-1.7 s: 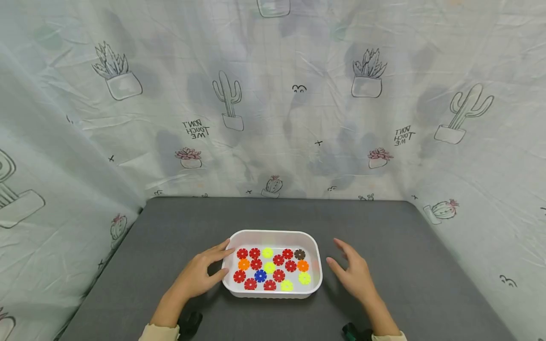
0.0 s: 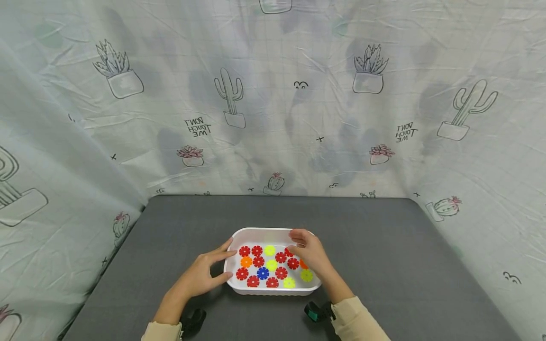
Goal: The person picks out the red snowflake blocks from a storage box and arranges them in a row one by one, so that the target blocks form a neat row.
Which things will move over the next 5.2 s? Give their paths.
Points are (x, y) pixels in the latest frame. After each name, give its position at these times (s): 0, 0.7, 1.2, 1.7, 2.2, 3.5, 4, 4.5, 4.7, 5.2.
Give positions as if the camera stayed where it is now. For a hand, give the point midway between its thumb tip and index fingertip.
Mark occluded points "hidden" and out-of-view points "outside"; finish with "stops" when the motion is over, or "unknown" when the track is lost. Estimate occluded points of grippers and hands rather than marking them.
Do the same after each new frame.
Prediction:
right hand: (285, 242) (286, 247) (286, 249) (285, 250) (285, 253) (283, 256) (281, 254) (282, 249) stops

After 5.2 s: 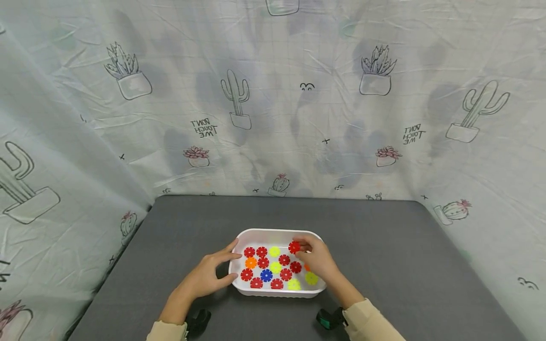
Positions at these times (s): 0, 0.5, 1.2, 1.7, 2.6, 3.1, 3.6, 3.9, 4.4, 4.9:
red snowflake block: (294, 247) (308, 242) (335, 233) (336, 230) (333, 231) stops
right hand: (291, 248) (307, 243) (334, 234) (335, 231) (332, 232) (333, 230) (331, 229) (326, 230) (312, 236) (295, 241)

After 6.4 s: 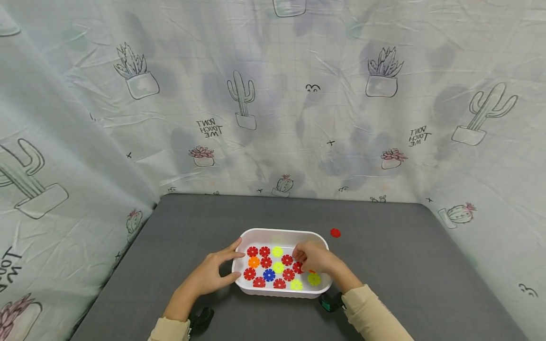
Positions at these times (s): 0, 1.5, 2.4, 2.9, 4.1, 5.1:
red snowflake block: (298, 268) (296, 267) (293, 260) (301, 251) (335, 233) (347, 229)
right hand: (295, 268) (293, 271) (291, 263) (298, 253) (336, 235) (347, 230)

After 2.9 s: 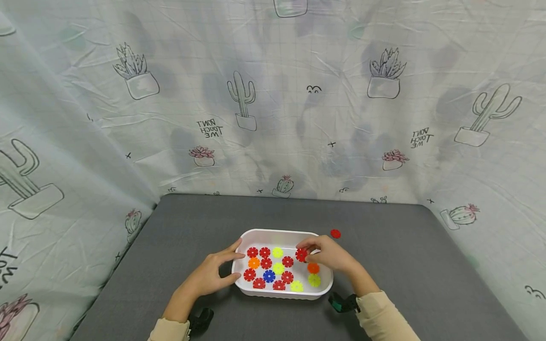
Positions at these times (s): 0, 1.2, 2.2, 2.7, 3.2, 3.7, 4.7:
red snowflake block: (301, 255) (336, 236) (348, 232) stops
right hand: (298, 256) (336, 238) (348, 232) (349, 232) (350, 231) (344, 232) (313, 234)

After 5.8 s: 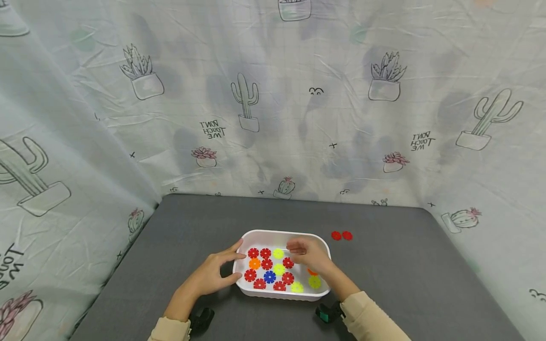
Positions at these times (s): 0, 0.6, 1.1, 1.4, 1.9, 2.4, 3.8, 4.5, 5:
red snowflake block: (288, 262) (288, 262) (288, 262) (288, 260) (288, 259) (289, 257) (290, 248) (317, 233) (336, 231)
right hand: (286, 254) (285, 262) (283, 263) (283, 263) (282, 264) (282, 262) (286, 248) (315, 235) (336, 232)

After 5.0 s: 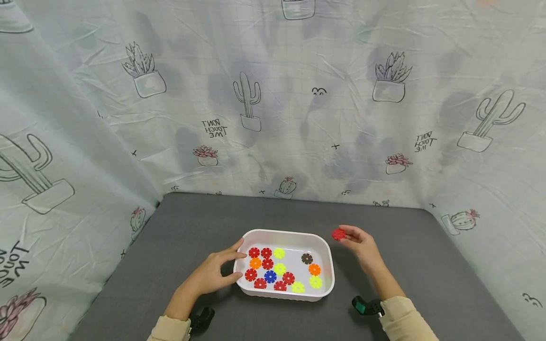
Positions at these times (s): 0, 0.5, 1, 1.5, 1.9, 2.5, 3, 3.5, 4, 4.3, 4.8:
red snowflake block: (339, 234) (357, 233) stops
right hand: (339, 235) (356, 234) (360, 235) (360, 236) (360, 235) (360, 235) (359, 233) (340, 230) (316, 234) (300, 240) (284, 255)

